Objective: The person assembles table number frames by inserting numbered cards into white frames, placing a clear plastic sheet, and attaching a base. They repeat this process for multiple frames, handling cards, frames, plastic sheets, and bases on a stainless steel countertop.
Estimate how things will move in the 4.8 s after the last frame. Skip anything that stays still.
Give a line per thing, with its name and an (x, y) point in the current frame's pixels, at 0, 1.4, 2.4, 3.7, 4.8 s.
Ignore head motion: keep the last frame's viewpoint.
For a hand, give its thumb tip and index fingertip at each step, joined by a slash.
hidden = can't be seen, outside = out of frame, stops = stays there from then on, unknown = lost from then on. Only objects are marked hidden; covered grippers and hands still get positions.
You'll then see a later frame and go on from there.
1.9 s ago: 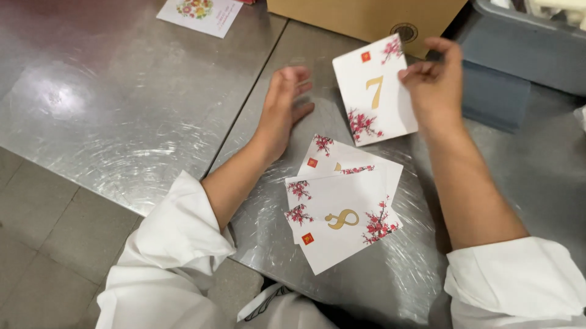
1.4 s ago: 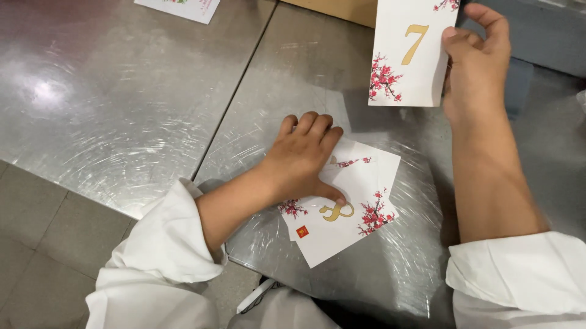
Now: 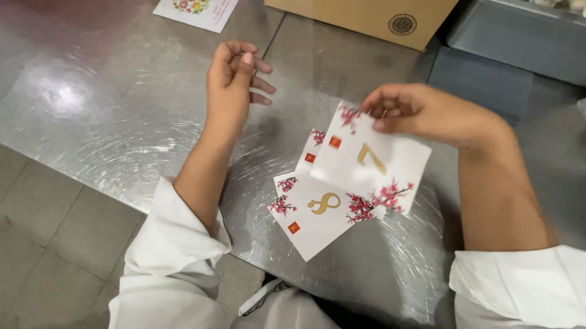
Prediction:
number 7 card: (371, 158) (348, 190) stops
few clear plastic sheets: hidden (350, 105) (342, 95) (336, 94) (325, 90)
left hand: (252, 57)/(257, 55) (316, 148)/(312, 113) (324, 154)/(318, 111) (329, 161)/(308, 95) (262, 71)/(271, 70)
right hand: (377, 125)/(363, 113) (352, 86)/(388, 63) (342, 60)/(362, 45) (335, 56)/(359, 37) (337, 86)/(349, 36)

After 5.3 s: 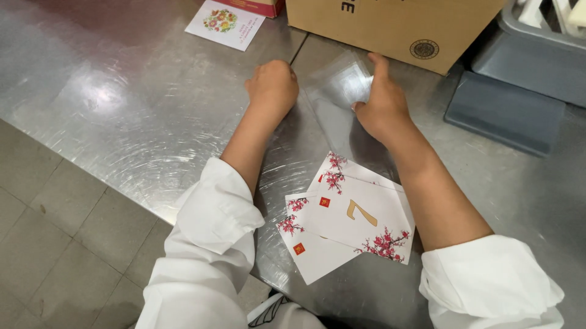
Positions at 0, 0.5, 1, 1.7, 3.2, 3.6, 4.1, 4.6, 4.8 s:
few clear plastic sheets: (343, 105) (343, 106) (344, 74) (355, 79) (495, 106) (499, 111) hidden hidden hidden
left hand: (284, 80)/(289, 80) (285, 78)/(288, 76) (319, 43)/(319, 32) (320, 50)/(332, 51) (469, 95)/(447, 74) (472, 80)/(449, 74) (478, 72)/(451, 72) (478, 66)/(449, 70) (473, 66)/(445, 71)
right hand: (357, 105)/(372, 58) (357, 106)/(372, 58) (356, 75)/(395, 20) (367, 72)/(378, 49) (530, 115)/(560, 106) (551, 107)/(581, 106) (551, 100)/outside (553, 96)/outside (551, 95)/outside

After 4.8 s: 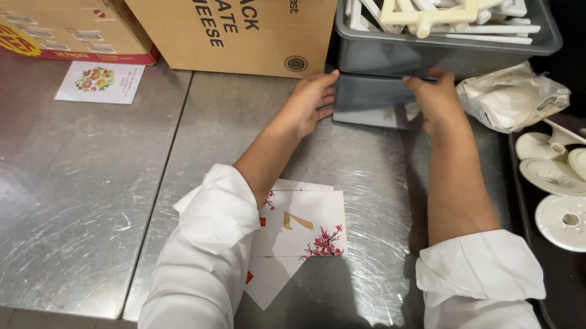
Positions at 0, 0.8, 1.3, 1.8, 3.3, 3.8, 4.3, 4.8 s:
number 7 card: (299, 223) (299, 223) (299, 223) (299, 223) (299, 223) (299, 223) (290, 222) (292, 141)
pile of cards with number 8: (271, 275) (271, 275) (271, 275) (271, 275) (271, 275) (271, 275) (258, 258) (251, 129)
thick stack of plastic sheets: (375, 101) (364, 107) (369, 101) (371, 93) (372, 99) stops
left hand: (340, 69)/(325, 77) (348, 88)/(318, 69) (344, 72)/(339, 63) (338, 72)/(336, 69) (344, 120)/(330, 98) (303, 162)/(299, 96) (251, 289)/(211, 214) (243, 158)/(223, 131)
right hand: (406, 76)/(433, 74) (397, 89)/(421, 66) (401, 91)/(413, 63) (396, 90)/(410, 74) (401, 95)/(421, 82) (347, 99)/(362, 84) (273, 220)/(276, 189) (287, 123)/(292, 114)

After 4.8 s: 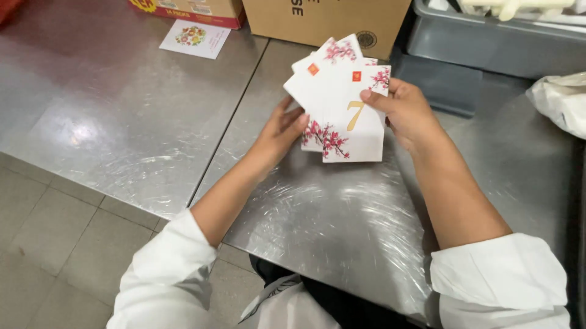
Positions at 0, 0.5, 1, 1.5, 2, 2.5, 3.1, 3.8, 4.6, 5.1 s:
number 7 card: (354, 115) (407, 81) (379, 87) (382, 92) (372, 98) (365, 95) (359, 100) (387, 92) (362, 97) (360, 89)
pile of cards with number 8: (320, 96) (349, 82) (355, 66) (351, 78) (342, 77) (335, 64) (339, 65) (336, 78) hidden hidden
left hand: (311, 118)/(294, 96) (333, 91)/(333, 90) (332, 86)/(343, 81) (350, 98)/(352, 89) (352, 99)/(349, 96) (319, 81)/(330, 90) (326, 86)/(332, 97) (333, 80)/(339, 98) (345, 107)/(340, 87) (338, 104)/(336, 94)
right hand: (356, 94)/(361, 88) (417, 60)/(422, 55) (388, 69)/(410, 45) (392, 75)/(397, 60) (386, 79)/(395, 62) (381, 80)/(390, 73) (370, 97)/(376, 79) (397, 94)/(417, 68) (373, 108)/(382, 92) (371, 106)/(377, 86)

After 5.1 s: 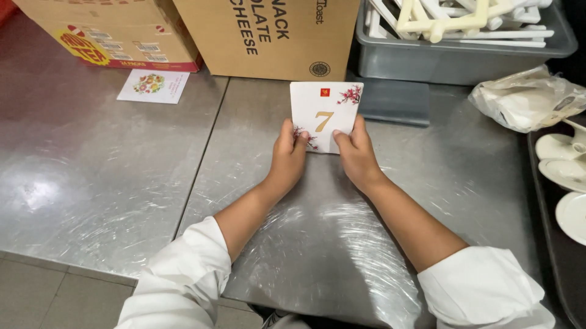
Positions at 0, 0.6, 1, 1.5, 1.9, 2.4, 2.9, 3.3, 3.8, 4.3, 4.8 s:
number 7 card: (324, 119) (343, 98) (315, 116) (303, 114) (307, 103) stops
white plastic frame: hidden hidden hidden hidden hidden hidden outside outside (255, 41) (351, 134) (356, 135)
number 2 card: hidden hidden hidden hidden hidden hidden outside outside (258, 42) (352, 136) (353, 137)
round white frame base: hidden hidden hidden hidden hidden hidden hidden hidden (359, 32) (434, 123) (427, 106)
left hand: (306, 134)/(302, 125) (309, 137)/(306, 125) (291, 114)/(286, 112) (281, 112)/(257, 95) (287, 106)/(267, 93) (300, 74)/(277, 61) outside outside (202, 60)/(198, 37) (323, 116)/(323, 117) (333, 124)/(335, 129)
right hand: (337, 132)/(339, 113) (361, 111)/(366, 91) (345, 126)/(346, 106) (351, 129)/(345, 118) (339, 136)/(333, 133) (342, 139)/(333, 136) (344, 141)/(333, 136) (336, 143)/(333, 143) (392, 96)/(374, 93) (423, 91)/(418, 81) (419, 89)/(412, 79)

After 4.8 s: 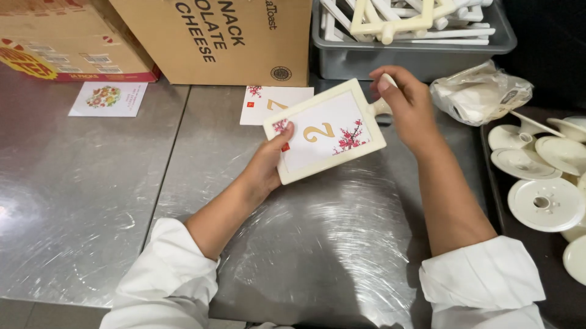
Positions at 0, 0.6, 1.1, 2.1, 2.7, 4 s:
white plastic frame: (324, 131) (329, 135) (331, 144) (327, 140) (321, 137) (391, 107)
number 2 card: (321, 133) (329, 139) (332, 148) (326, 144) (318, 140) (328, 137)
round white frame base: (388, 99) (405, 114) (410, 130) (408, 126) (404, 135) (323, 180)
left hand: (300, 122)/(305, 127) (285, 121)/(306, 121) (290, 125)/(310, 131) (283, 123)/(306, 124) (276, 120)/(300, 119) (301, 131)/(312, 127)
right hand: (380, 83)/(373, 74) (399, 105)/(388, 96) (406, 105)/(392, 106) (409, 98)/(393, 114) (411, 109)/(401, 90) (442, 72)/(431, 74)

